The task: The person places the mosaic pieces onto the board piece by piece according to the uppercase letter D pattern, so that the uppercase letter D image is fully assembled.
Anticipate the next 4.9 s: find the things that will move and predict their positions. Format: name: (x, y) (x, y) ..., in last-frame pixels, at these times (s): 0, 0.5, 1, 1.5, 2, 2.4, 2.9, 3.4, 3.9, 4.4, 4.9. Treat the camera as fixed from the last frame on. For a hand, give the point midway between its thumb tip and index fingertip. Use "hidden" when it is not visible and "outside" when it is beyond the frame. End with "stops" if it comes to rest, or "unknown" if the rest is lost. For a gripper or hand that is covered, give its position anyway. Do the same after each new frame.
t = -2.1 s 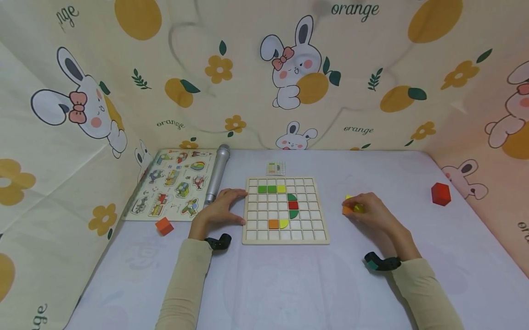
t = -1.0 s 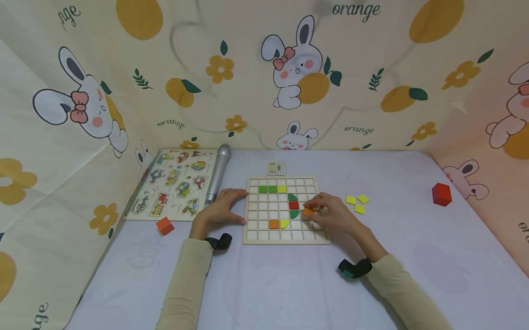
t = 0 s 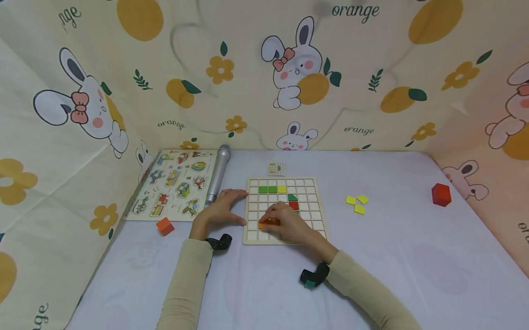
yellow square tile: (350, 200) (350, 200) (350, 200) (350, 199) (347, 199) (326, 192) (296, 196) (275, 205) (264, 213) stops
right hand: (266, 227) (269, 223) (312, 201) (347, 200) (350, 198) (328, 191) (299, 196) (278, 207) (265, 214) stops

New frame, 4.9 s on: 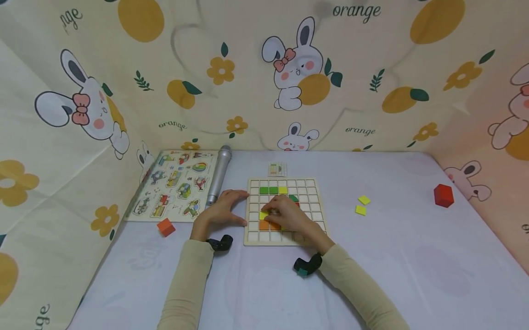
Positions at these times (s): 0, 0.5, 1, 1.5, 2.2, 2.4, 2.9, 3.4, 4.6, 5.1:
yellow square tile: (361, 210) (361, 210) hidden hidden (357, 207) (345, 202) (299, 199) (270, 203) (264, 207) (264, 207)
right hand: (268, 215) (277, 208) (318, 200) (354, 205) (361, 208) (350, 203) (304, 200) (276, 204) (275, 201) (323, 190)

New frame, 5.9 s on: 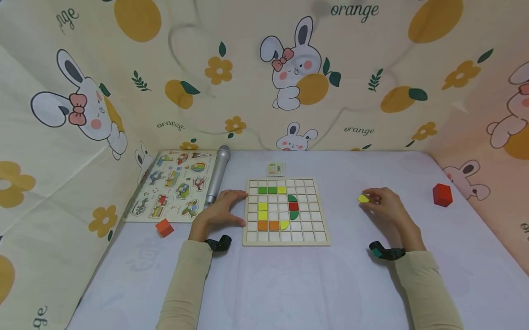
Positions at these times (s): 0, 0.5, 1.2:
yellow square tile: (363, 199) (349, 195) hidden
right hand: (367, 199) (354, 196) unknown

